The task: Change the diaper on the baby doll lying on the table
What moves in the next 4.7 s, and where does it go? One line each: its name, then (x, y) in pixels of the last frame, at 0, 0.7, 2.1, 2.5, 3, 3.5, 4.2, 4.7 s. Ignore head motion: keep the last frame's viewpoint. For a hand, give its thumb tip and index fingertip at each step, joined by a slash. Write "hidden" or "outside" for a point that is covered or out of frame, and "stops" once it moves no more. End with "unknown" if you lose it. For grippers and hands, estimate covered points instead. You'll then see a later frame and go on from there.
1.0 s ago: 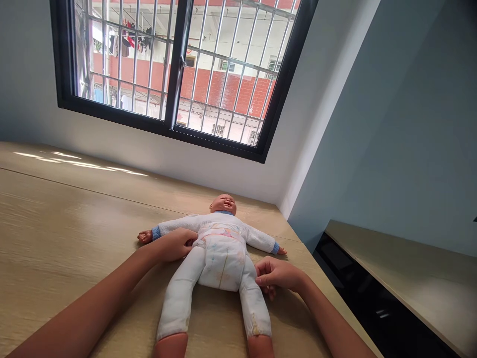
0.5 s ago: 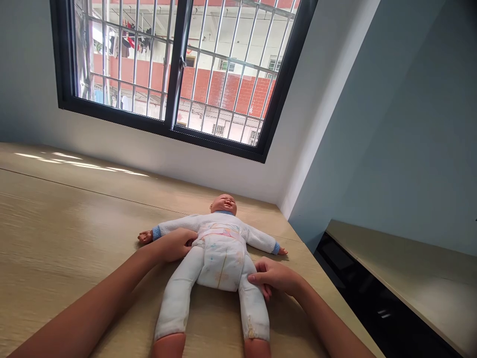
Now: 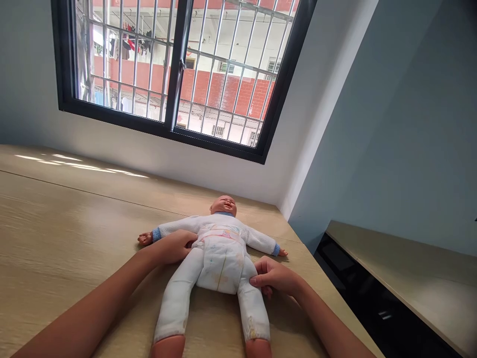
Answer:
left hand: (194, 250)/(187, 250) (193, 249)/(187, 250) (220, 244)/(224, 240) (208, 229)/(200, 239) (210, 234)/(210, 235) (214, 241)/(215, 240) (213, 236)/(213, 229) (211, 232)/(211, 229)
right hand: (250, 284)/(254, 287) (245, 276)/(251, 287) (232, 256)/(229, 238) (233, 257)/(229, 239) (233, 257)/(229, 239) (235, 255)/(238, 240) (240, 252)/(243, 242) (238, 257)/(239, 245)

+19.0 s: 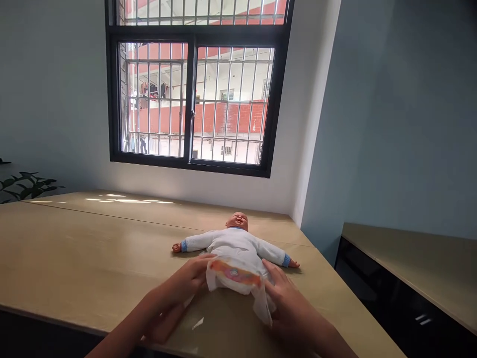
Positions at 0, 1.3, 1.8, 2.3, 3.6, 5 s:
white printed diaper: (237, 283) (231, 256) (232, 257) (230, 258) (229, 258) (228, 262)
right hand: (272, 322)/(251, 275) (248, 238)/(246, 244) (246, 244)/(250, 244) (248, 241)/(246, 242) (263, 258)/(265, 252) (261, 250)/(262, 257)

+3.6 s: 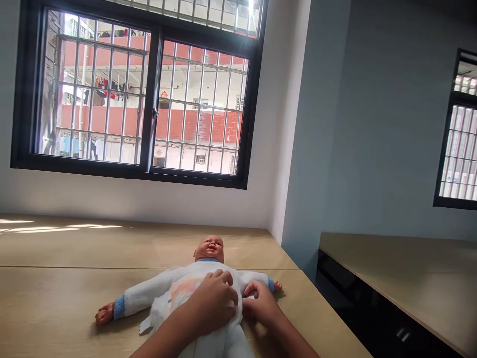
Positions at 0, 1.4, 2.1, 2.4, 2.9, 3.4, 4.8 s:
white printed diaper: (195, 319) (192, 332) (194, 333) (192, 334) (193, 332) stops
left hand: (230, 311)/(239, 311) (238, 312)/(238, 329) (236, 307)/(236, 326) (234, 308)/(235, 324) (237, 307)/(241, 323) (237, 309)/(240, 324) (228, 303)/(241, 279)
right hand: (244, 304)/(247, 294) (242, 293)/(244, 303) (244, 307)/(248, 310) (243, 304)/(242, 308) (241, 296)/(240, 306) (238, 290)/(245, 309) (244, 298)/(247, 299)

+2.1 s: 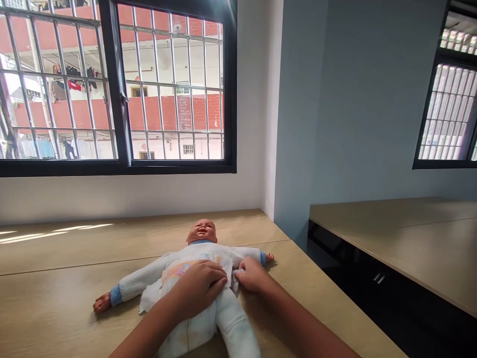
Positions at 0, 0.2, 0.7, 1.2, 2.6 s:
left hand: (226, 277)/(228, 293) (225, 279)/(227, 292) (227, 278)/(232, 290) (227, 279)/(232, 291) (221, 276)/(232, 254)
right hand: (238, 277)/(241, 279) (237, 275)/(236, 278) (235, 268)/(235, 277) (231, 264)/(238, 278) (235, 269)/(239, 269)

